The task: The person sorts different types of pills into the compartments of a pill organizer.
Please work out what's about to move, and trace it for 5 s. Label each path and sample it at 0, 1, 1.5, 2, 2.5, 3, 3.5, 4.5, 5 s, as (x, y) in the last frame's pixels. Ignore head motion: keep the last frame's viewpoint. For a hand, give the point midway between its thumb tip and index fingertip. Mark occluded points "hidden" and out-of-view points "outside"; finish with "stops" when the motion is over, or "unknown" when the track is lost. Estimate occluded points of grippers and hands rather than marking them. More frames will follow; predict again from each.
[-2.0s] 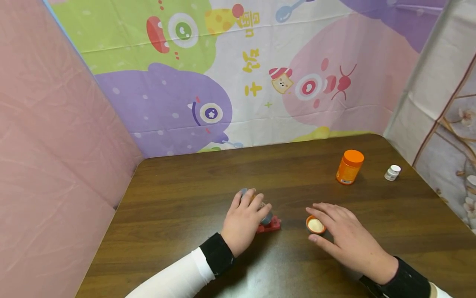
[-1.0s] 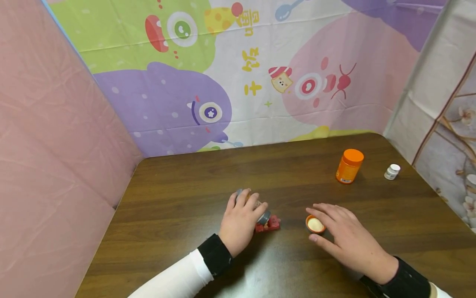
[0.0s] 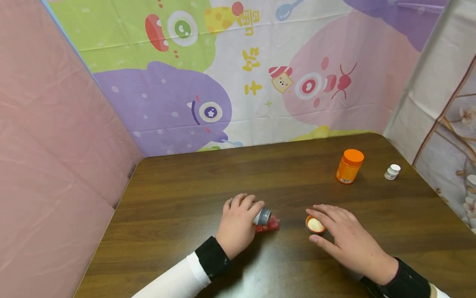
large gray pill bottle with yellow label: (254, 214) (269, 253) (273, 263) stops
gray lid with orange inside: (315, 225) (315, 224) (315, 225) (310, 226) (281, 243) (274, 255) stops
left hand: (254, 209) (269, 247) (273, 257) (273, 256) (275, 253) stops
right hand: (303, 220) (301, 215) (301, 218) (298, 223) (276, 240) (272, 257) (265, 253) (262, 250) (259, 252)

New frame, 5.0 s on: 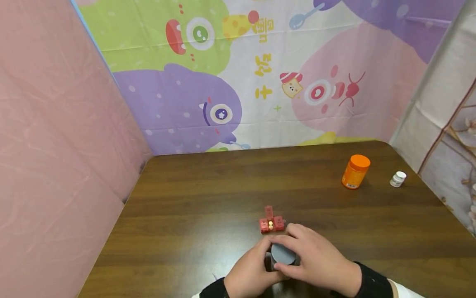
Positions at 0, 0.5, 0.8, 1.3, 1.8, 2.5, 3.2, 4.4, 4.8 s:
large gray pill bottle with yellow label: (281, 262) (281, 262) (281, 263) (281, 263) (282, 263) (344, 210) (375, 181) stops
gray lid with orange inside: (283, 253) (282, 254) (282, 255) (283, 254) (283, 255) (353, 197) (382, 167) stops
left hand: (283, 248) (283, 248) (283, 250) (284, 250) (283, 251) (259, 241) (248, 239) (262, 222) (262, 225)
right hand: (268, 248) (274, 251) (272, 250) (269, 248) (270, 250) (336, 193) (365, 164) (283, 203) (269, 205)

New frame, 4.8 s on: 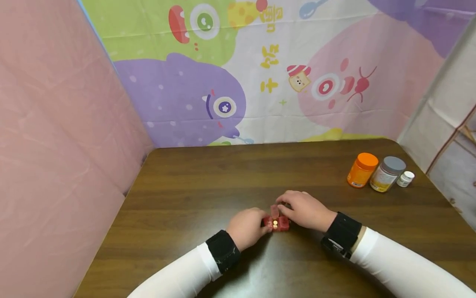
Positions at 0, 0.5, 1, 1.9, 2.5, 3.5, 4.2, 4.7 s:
right hand: (273, 203) (272, 213) (272, 223) (277, 221) (277, 222) (278, 209) (278, 207) (289, 196)

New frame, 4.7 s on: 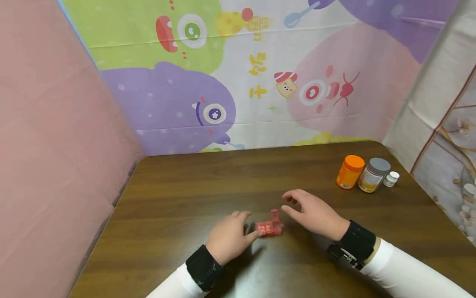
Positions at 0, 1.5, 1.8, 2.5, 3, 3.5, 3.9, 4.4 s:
small white pill bottle: (390, 180) (395, 184) (389, 205) (280, 249) (276, 247) stops
small white bottle cap: (393, 175) (401, 177) (395, 199) (281, 245) stops
left hand: (254, 219) (228, 226) (234, 228) (272, 247) stops
right hand: (280, 200) (386, 177) (378, 196) (275, 243) (271, 241) stops

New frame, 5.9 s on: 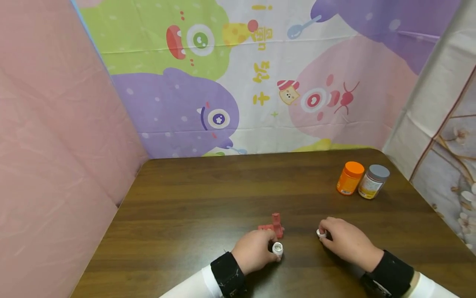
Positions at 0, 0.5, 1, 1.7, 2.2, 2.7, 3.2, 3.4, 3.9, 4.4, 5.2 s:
small white pill bottle: (277, 251) (278, 250) (271, 245) (268, 225) (269, 224) (271, 225) (271, 225) (271, 225) (271, 225) (271, 225) (279, 267)
left hand: (273, 249) (273, 249) (268, 242) (266, 223) (268, 222) (268, 222) (269, 220) (268, 220) (268, 219) (268, 223) (276, 263)
right hand: (314, 233) (315, 236) (312, 230) (299, 217) unknown

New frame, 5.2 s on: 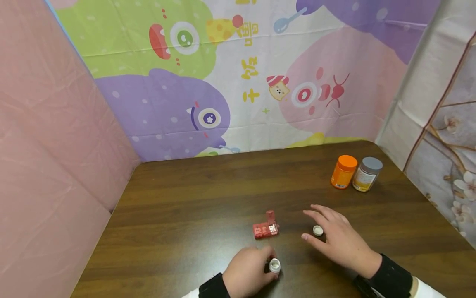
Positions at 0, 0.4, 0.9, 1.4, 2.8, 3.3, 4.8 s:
small white bottle cap: (318, 230) (318, 230) (318, 230) (317, 231) (279, 264) (278, 264) (278, 270)
right hand: (298, 220) (298, 219) (305, 225) (307, 229) (277, 265) stops

